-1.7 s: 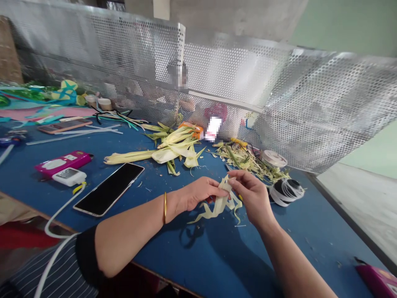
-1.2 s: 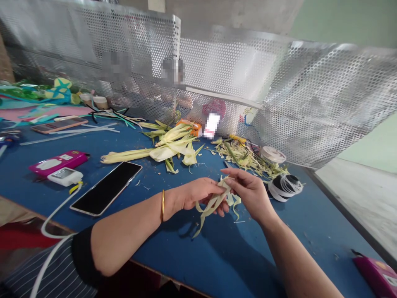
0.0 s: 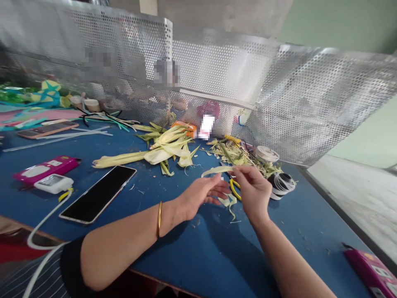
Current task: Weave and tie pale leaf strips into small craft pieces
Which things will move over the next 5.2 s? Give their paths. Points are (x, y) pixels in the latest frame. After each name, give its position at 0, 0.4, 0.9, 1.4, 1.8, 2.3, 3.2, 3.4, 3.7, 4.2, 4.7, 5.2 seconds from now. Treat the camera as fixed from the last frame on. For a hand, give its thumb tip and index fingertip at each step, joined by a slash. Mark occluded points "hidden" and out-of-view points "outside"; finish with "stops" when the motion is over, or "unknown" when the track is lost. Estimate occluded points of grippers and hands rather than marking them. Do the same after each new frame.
bunch of pale leaf strips: (221, 171) (208, 175) (210, 174) (200, 179) (222, 173) (209, 173) (199, 169) (201, 171) (202, 172) (205, 182) (207, 177) (204, 177)
left hand: (223, 172)/(229, 188) (213, 168)/(216, 175) (217, 169)/(219, 180) (191, 159)/(192, 162) (189, 150)/(188, 155) (219, 177)/(219, 185) (204, 173)/(207, 175) (204, 175)/(208, 179) (205, 176)/(209, 181) (211, 182)/(216, 185) (210, 175)/(217, 176) (208, 172)/(210, 174)
right hand: (236, 169)/(233, 170) (218, 188)/(208, 185) (210, 183)/(213, 196) (204, 191)/(211, 204) (221, 175)/(223, 187) (211, 189)/(208, 189) (224, 184)/(224, 182) (222, 181)/(215, 172) (225, 183)/(215, 180) (238, 170)/(240, 164) (213, 184)/(211, 188) (209, 187)/(206, 190)

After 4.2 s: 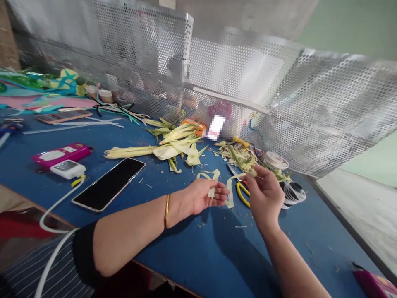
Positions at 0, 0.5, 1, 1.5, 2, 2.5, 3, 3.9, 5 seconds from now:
bunch of pale leaf strips: (213, 182) (216, 177) (213, 178) (215, 170) (216, 176) (215, 184) (213, 182) (215, 183) (229, 180)
left hand: (218, 183)/(225, 187) (219, 176)/(227, 177) (217, 173)/(220, 175) (216, 174)/(218, 178) (217, 180)/(225, 184) (218, 176)/(225, 179) (217, 176)/(222, 176) (220, 174)/(223, 174) (230, 168)/(224, 193)
right hand: (249, 174)/(252, 168) (222, 185)/(220, 189) (218, 188)/(215, 191) (236, 180)/(235, 176) (252, 174)/(250, 178) (222, 190)/(217, 190) (221, 192)/(216, 194) (223, 191)/(220, 189) (222, 185)/(223, 193)

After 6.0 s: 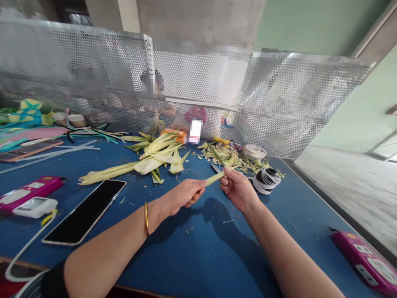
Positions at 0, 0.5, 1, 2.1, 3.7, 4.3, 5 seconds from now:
bunch of pale leaf strips: (214, 178) (214, 179) (212, 185) (209, 190) (208, 174) (209, 185) (210, 183)
left hand: (211, 180)/(200, 192) (211, 182)/(203, 196) (205, 183)/(200, 195) (208, 188)/(202, 198) (179, 156)/(181, 156) (210, 183)/(209, 194) (207, 185)/(208, 191)
right hand: (224, 168)/(226, 174) (227, 165)/(227, 171) (216, 173)/(217, 177) (208, 192)/(208, 194) (227, 173)/(229, 179) (214, 184)/(212, 190) (219, 173)/(216, 176)

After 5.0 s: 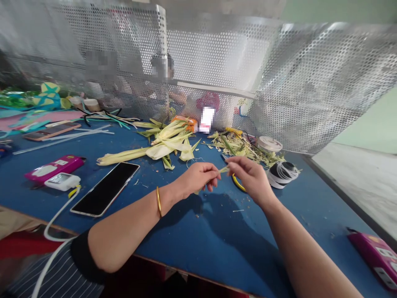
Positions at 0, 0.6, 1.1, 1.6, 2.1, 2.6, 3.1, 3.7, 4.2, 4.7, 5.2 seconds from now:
bunch of pale leaf strips: (221, 171) (205, 183) (194, 192) (195, 196) (196, 198) (196, 198) (196, 200) (197, 200) (200, 206) (208, 216) (207, 217)
black spool of white thread: (282, 175) (282, 175) (282, 175) (282, 175) (282, 175) (282, 175) (280, 177) (287, 177) (294, 209) hidden (289, 200)
left hand: (218, 173)/(220, 180) (209, 158)/(212, 159) (208, 166)/(208, 168) (212, 169)/(212, 173) (214, 172)/(214, 175) (213, 172)/(214, 175) (214, 173)/(215, 176) (215, 174)/(216, 177) (224, 181)/(224, 186) (241, 189)/(238, 199) (240, 194)/(234, 203)
right hand: (232, 162)/(229, 165) (199, 185)/(200, 197) (264, 176)/(259, 180) (275, 190)/(270, 193) (292, 206)/(292, 212) (286, 170)/(306, 175) (282, 183)/(276, 164) (298, 182)/(286, 163) (343, 223)/(300, 182) (336, 234)/(265, 181) (353, 192)/(293, 157)

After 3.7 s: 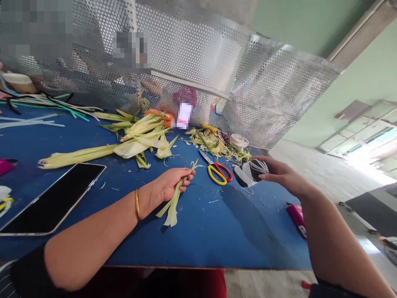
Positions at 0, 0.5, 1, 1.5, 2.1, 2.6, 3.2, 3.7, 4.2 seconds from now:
bunch of pale leaf strips: (175, 199) (178, 204) (187, 213) (185, 214) (189, 215) (173, 187) (151, 163) (152, 167) (152, 173)
scissors with red and yellow handles: (216, 170) (216, 170) (216, 170) (216, 170) (216, 170) (216, 170) (216, 170) (215, 170) (234, 146)
black spool of white thread: (251, 173) (253, 201) hidden (243, 198) (244, 169) (273, 163) (259, 176) stops
left hand: (193, 171)/(193, 174) (201, 177)/(201, 182) (216, 184)/(213, 193) (215, 188)/(210, 197) (217, 190)/(211, 199) (190, 164)/(189, 167) (168, 143)/(170, 146) (172, 148)/(173, 152) (171, 146)/(173, 151)
right hand: (258, 174)/(250, 159) (284, 202)/(259, 174) (279, 212)/(235, 176) (290, 180)/(255, 155) (283, 159)/(255, 142) (290, 161)/(275, 153) (254, 169)/(258, 163) (212, 168)/(215, 165) (231, 148)/(235, 144)

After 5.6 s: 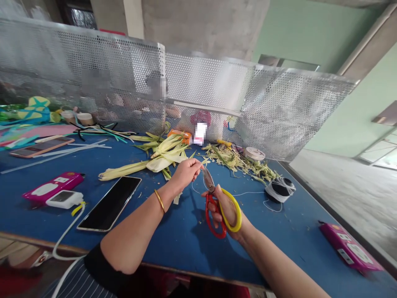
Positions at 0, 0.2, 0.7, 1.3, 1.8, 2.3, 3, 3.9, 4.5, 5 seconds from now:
bunch of pale leaf strips: (182, 186) (182, 185) (182, 181) (183, 180) (183, 184) (191, 192) (198, 194) (220, 199) (212, 170) (227, 191)
scissors with red and yellow handles: (216, 203) (225, 205) (238, 227) (240, 222) stops
left hand: (202, 165)/(202, 170) (201, 163)/(201, 168) (196, 160)/(197, 164) (198, 163)/(200, 166) (202, 165)/(204, 171) (212, 173)/(210, 178) (214, 177)/(216, 180) (216, 196)/(217, 204) (210, 169)/(211, 175) (224, 189)/(224, 197)
right hand: (214, 183)/(205, 195) (221, 188)/(213, 197) (245, 232)/(231, 213) (232, 186)/(234, 190) (272, 192)/(268, 189) (206, 181)/(204, 184) (239, 168)/(239, 171) (233, 181)/(233, 188) (216, 183)/(215, 190) (233, 171)/(235, 175)

